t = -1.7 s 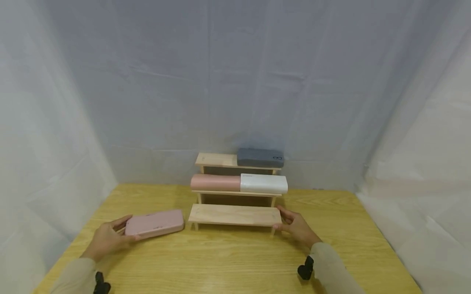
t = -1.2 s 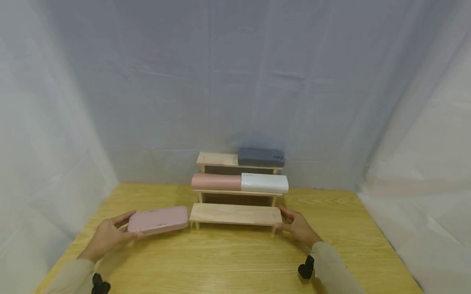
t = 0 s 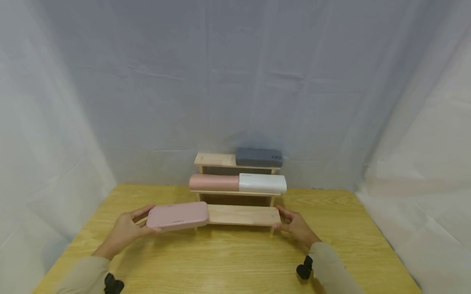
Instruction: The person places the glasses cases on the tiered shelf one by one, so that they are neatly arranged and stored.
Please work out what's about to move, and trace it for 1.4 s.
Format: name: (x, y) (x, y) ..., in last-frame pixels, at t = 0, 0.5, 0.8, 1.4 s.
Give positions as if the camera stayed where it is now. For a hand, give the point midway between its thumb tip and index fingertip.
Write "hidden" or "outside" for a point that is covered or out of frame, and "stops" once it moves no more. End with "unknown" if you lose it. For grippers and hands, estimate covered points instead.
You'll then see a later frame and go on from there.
flat mauve-pink glasses case: (178, 216) (207, 213) (225, 213) (248, 212)
left hand: (155, 213) (184, 210) (202, 208) (224, 207)

